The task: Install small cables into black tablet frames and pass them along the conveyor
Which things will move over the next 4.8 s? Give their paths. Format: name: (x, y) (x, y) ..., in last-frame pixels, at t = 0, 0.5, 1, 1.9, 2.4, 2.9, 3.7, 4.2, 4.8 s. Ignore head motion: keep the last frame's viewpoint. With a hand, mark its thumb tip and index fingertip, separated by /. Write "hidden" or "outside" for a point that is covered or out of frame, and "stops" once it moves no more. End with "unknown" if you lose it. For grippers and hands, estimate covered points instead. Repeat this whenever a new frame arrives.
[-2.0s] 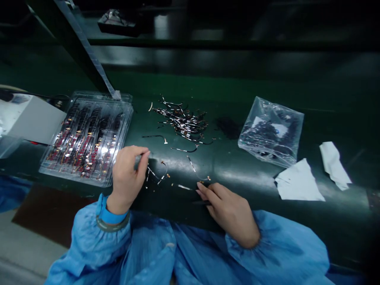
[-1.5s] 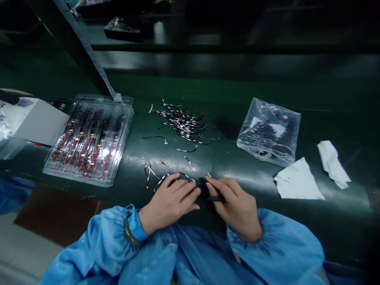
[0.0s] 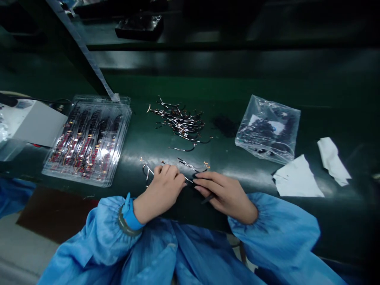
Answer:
black tweezers: (208, 198) (215, 215) (215, 212) (232, 134) (235, 135) (251, 137) (249, 156) (233, 157) (206, 173)
thin black and silver cable: (188, 180) (192, 181) (192, 181) (202, 183) (203, 182) (204, 182) (204, 181) (204, 182) hidden
left hand: (182, 184)/(180, 184) (185, 204)/(189, 195) (187, 209)/(192, 195) (199, 186)/(198, 178) (202, 190)/(201, 177) stops
right hand: (199, 187)/(193, 182) (200, 203)/(194, 197) (211, 192)/(203, 186) (228, 136)/(230, 135) (229, 136)/(229, 135) (239, 138)/(240, 138) (238, 152)/(235, 152) (230, 154)/(227, 155) (203, 166)/(199, 166)

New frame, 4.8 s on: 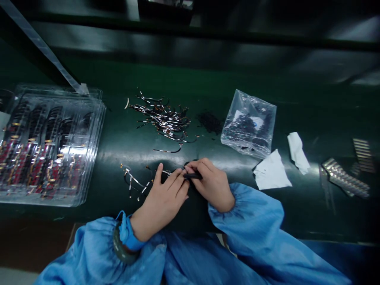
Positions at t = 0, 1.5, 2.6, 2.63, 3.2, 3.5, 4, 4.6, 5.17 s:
black tweezers: (193, 176) (196, 182) (195, 193) (196, 193) (199, 181) (199, 183) (192, 192) (206, 129) (207, 125)
right hand: (190, 168)/(185, 168) (193, 173)/(191, 171) (199, 181)/(195, 170) (199, 181)/(196, 170) (196, 174)/(194, 173) (195, 173)/(193, 171) (195, 181)/(188, 171) (204, 131)/(200, 129) (202, 128)/(202, 125)

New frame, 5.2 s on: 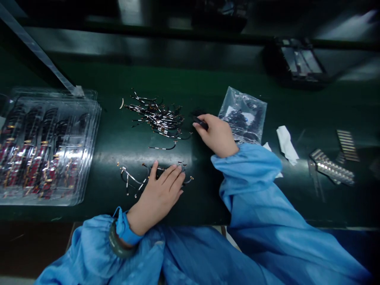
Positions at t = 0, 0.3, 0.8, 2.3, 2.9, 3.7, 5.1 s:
black tweezers: (200, 123) (202, 141) (223, 157) (193, 199) (214, 130) (218, 167) (180, 205)
left hand: (182, 189)/(185, 175) (181, 189)/(184, 178) (180, 188)/(184, 180) (185, 201)/(190, 194) (184, 198)/(190, 192) (179, 197)/(185, 190) (179, 201)/(185, 188)
right hand: (196, 126)/(196, 123) (200, 143)/(199, 142) (212, 156)/(208, 154) (199, 192)/(190, 179) (211, 129)/(208, 131) (206, 165)/(205, 163) (190, 198)/(186, 183)

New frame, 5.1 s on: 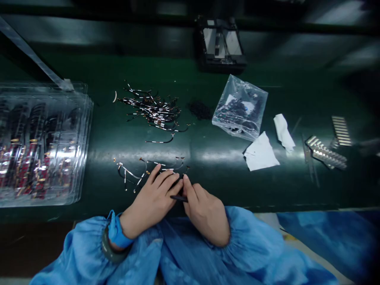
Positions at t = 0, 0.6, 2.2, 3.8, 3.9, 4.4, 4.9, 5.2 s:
black tweezers: (179, 198) (175, 195) (195, 178) hidden hidden (286, 143) (264, 137) (266, 138)
black tablet frame: hidden hidden hidden (156, 33) (154, 56) (173, 197) (178, 190) (180, 190)
left hand: (178, 194)/(184, 181) (177, 195)/(184, 182) (176, 196)/(182, 185) (69, 133)/(97, 115) (72, 126)/(103, 112) (138, 172)/(144, 164) (156, 172)/(163, 163) (180, 171)/(188, 163)
right hand: (189, 191)/(184, 176) (190, 192)/(183, 176) (186, 173)/(179, 164) (171, 27)/(188, 42) (174, 52)/(189, 72) (310, 130)/(270, 138) (244, 131)/(245, 129) (246, 131)/(245, 129)

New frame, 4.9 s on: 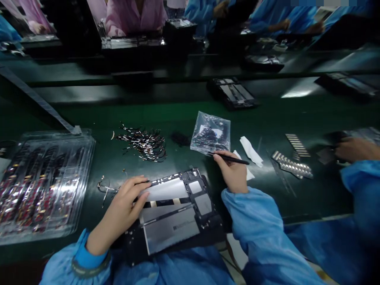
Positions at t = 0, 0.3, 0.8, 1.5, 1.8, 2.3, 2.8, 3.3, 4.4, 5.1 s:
black tweezers: (230, 158) (233, 159) (231, 157) (223, 152) (230, 157) (228, 157) (232, 171) (220, 178) (192, 170) (180, 178)
left hand: (145, 194)/(152, 186) (163, 192)/(170, 185) (207, 160)/(207, 150) (206, 164)/(207, 154) (206, 164)/(207, 155) (205, 164)/(206, 156) (202, 177)/(204, 175) (190, 183)/(193, 181) (149, 193)/(148, 185) (113, 197)/(115, 194)
right hand: (214, 154)/(217, 153) (217, 154)/(218, 153) (217, 153)/(217, 151) (212, 150)/(212, 147) (215, 154)/(216, 152) (214, 154)/(214, 154) (219, 169)/(218, 169) (209, 177)/(208, 175) (181, 169)/(185, 171) (167, 178)/(170, 179)

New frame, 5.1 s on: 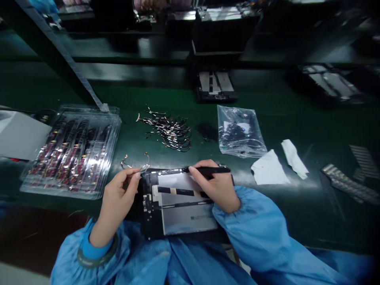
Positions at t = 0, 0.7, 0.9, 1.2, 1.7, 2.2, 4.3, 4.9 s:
black tweezers: (208, 170) (218, 168) (217, 168) (239, 170) (183, 190) (202, 199) (212, 187) (186, 193)
black flex cable strip: hidden (82, 154) (76, 152) (56, 139) (173, 164) (177, 169) hidden hidden
left hand: (138, 175)/(138, 172) (92, 155)/(87, 152) (84, 153)/(86, 153) (78, 148)/(87, 150) (172, 176)/(177, 171) (180, 179)/(186, 184) unknown
right hand: (194, 168)/(195, 170) (199, 164)/(204, 165) (200, 164)/(205, 165) (221, 162)/(215, 164) (185, 180)/(174, 171) (196, 187)/(193, 191) (206, 178)/(200, 173) (199, 184)/(191, 175)

